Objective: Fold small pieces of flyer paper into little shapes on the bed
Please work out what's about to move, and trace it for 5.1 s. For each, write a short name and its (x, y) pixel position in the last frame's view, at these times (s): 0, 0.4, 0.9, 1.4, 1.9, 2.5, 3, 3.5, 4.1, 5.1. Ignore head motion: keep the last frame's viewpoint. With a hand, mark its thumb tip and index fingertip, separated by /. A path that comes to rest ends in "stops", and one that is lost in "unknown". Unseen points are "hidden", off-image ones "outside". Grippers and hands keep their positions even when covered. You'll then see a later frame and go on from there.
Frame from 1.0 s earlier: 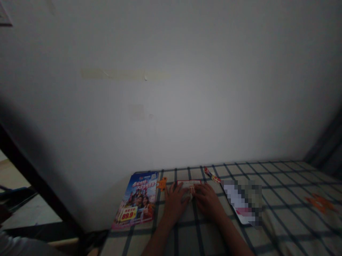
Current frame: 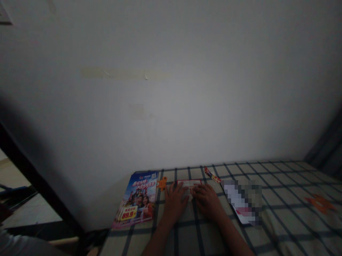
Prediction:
right hand: (199, 199)/(191, 194) (199, 199)/(191, 194) (198, 199)/(190, 194) (198, 199)/(191, 194) (199, 200)/(190, 194) (200, 204)/(191, 198) (200, 204)/(192, 202) (201, 207)/(192, 201) stops

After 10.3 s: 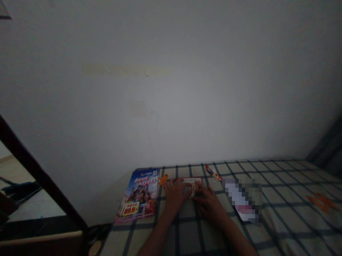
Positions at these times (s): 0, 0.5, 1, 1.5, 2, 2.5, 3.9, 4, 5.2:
left hand: (191, 191)/(190, 185) (190, 190)/(189, 185) (190, 190)/(190, 187) (192, 193)/(191, 187) (192, 195)/(190, 187) (193, 196)/(190, 187) (192, 197)/(191, 187) stops
right hand: (202, 206)/(191, 199) (203, 206)/(192, 200) (203, 206)/(191, 200) (205, 203)/(194, 193) (201, 199)/(195, 193) (201, 199)/(195, 194) (208, 191)/(202, 184) (208, 191)/(203, 183) (202, 188)/(202, 188)

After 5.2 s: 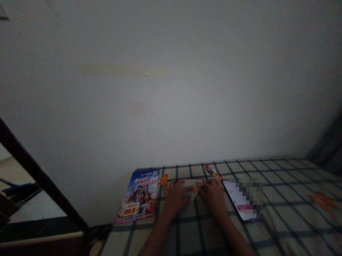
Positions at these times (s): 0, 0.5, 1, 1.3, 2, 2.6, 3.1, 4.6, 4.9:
right hand: (202, 188)/(202, 188) (199, 194)/(202, 187) (195, 201)/(202, 186) (203, 194)/(200, 190) (204, 190)/(202, 188) (207, 188)/(204, 184) (205, 189)/(201, 182) (200, 197)/(194, 191) (198, 200)/(196, 197)

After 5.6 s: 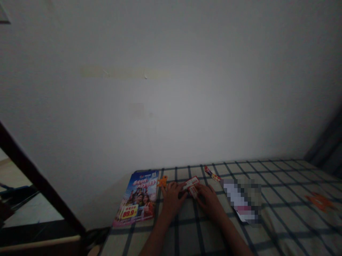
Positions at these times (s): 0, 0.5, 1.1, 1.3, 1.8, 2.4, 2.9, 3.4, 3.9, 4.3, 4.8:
left hand: (185, 193)/(186, 185) (187, 193)/(189, 191) stops
right hand: (198, 198)/(196, 195) (198, 198)/(193, 191) (198, 198)/(191, 189) (197, 198)/(191, 189) (197, 198)/(191, 189) (200, 195)/(195, 190) stops

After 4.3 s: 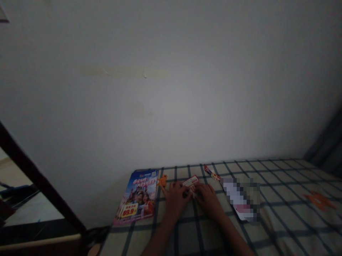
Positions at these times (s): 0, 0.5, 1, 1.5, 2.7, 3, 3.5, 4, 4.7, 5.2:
left hand: (191, 193)/(189, 191) (190, 194)/(189, 191) (190, 194)/(189, 191) (191, 193)/(189, 190) (190, 193)/(190, 189) (190, 194)/(189, 189) (190, 193)/(188, 188) (184, 192)/(186, 187) (179, 192)/(185, 187) (177, 193)/(182, 184)

